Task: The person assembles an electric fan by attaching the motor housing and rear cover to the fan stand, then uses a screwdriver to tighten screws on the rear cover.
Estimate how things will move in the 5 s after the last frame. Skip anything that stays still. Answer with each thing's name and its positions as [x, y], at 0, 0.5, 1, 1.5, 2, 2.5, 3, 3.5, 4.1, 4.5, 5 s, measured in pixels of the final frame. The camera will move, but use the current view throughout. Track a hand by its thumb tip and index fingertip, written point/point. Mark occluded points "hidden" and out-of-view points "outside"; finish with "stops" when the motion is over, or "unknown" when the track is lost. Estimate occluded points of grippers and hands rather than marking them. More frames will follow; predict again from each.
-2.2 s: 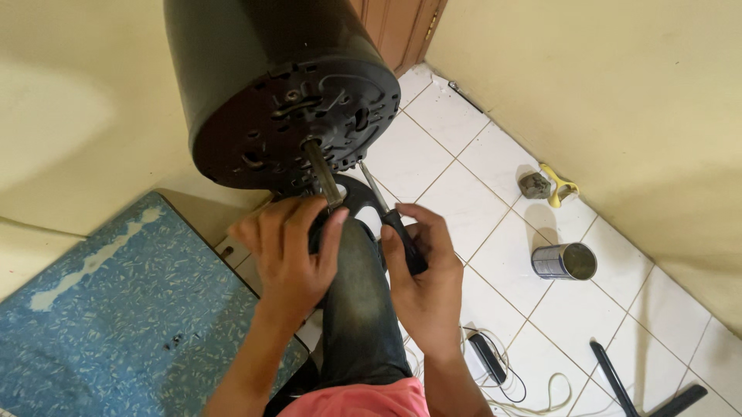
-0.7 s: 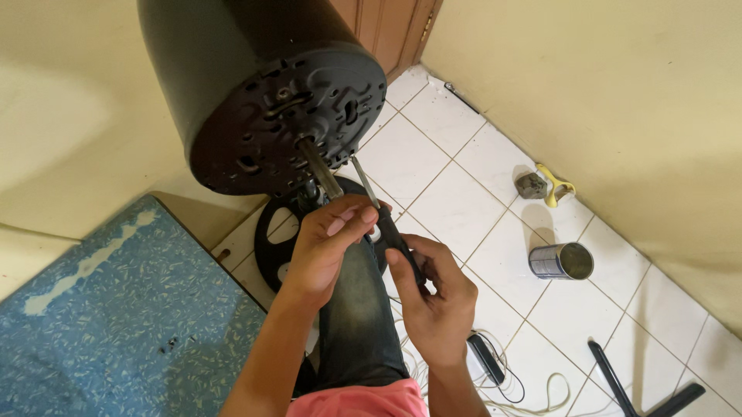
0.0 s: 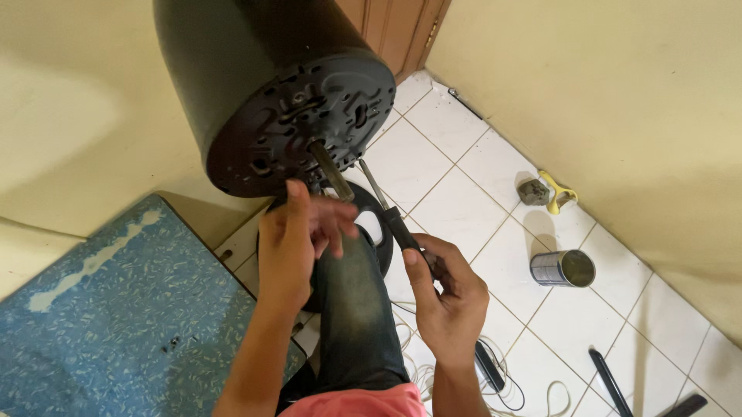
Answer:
black-handled screwdriver: [393, 217] [390, 216] [378, 229] [359, 242] [359, 240] [363, 242] [365, 236] [365, 240] [373, 234] stops
black fan motor housing: [279, 86] [277, 86] [273, 88] [285, 84] [293, 78] stops
left hand: [296, 186]/[350, 215] [357, 192]/[314, 192] [327, 199]/[285, 176] [317, 197]/[292, 124] [323, 197]/[337, 154] [306, 169]/[326, 146] [300, 174]/[327, 153] [296, 167]/[324, 156] [302, 171]/[328, 152] [297, 174]/[327, 151] [301, 177]/[327, 152]
right hand: [408, 253]/[414, 240] [407, 253]/[411, 240] [385, 266]/[393, 257] [355, 271]/[349, 253] [368, 261]/[342, 255] [374, 246]/[344, 250] [373, 226]/[348, 240] [384, 224]/[349, 244] [362, 243]/[373, 221] [360, 236]/[378, 226] [357, 238]/[367, 232]

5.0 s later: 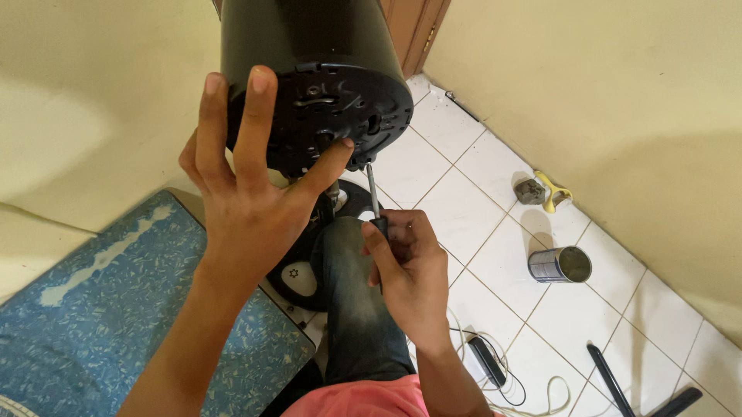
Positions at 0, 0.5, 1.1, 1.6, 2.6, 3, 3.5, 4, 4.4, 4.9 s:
left hand: [316, 167]/[342, 143] [318, 167]/[343, 140] [304, 170]/[330, 126] [311, 171]/[328, 123] [307, 171]/[284, 113] [313, 169]/[280, 104] [313, 171]/[280, 102] [319, 178]/[280, 103] [313, 180]/[280, 105] [310, 182]/[278, 108]
right hand: [368, 227]/[377, 222] [376, 226]/[372, 227] [375, 229]/[364, 226] [374, 228]/[360, 227] [374, 228]/[352, 227] [375, 226]/[351, 229] [376, 225]/[351, 226] [377, 224]/[350, 226] [387, 221]/[360, 216] [371, 242]/[384, 224]

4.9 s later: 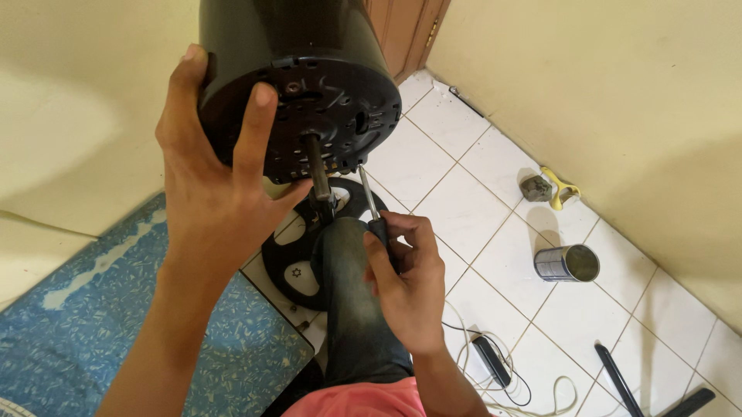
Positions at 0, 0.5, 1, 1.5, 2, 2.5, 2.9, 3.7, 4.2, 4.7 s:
left hand: [307, 180]/[267, 105] [304, 184]/[273, 101] [306, 186]/[270, 109] [304, 184]/[270, 103] [307, 182]/[272, 103] [308, 180]/[270, 106] [306, 179]/[267, 107] [274, 178]/[297, 92] [376, 118]/[375, 109] [383, 110]/[384, 100]
right hand: [370, 240]/[384, 221] [371, 242]/[373, 227] [388, 233]/[365, 228] [393, 227]/[360, 229] [391, 234]/[377, 208] [381, 238]/[398, 224] [378, 238]/[393, 226] [379, 238]/[392, 221] [387, 233]/[400, 214] [388, 235]/[403, 225]

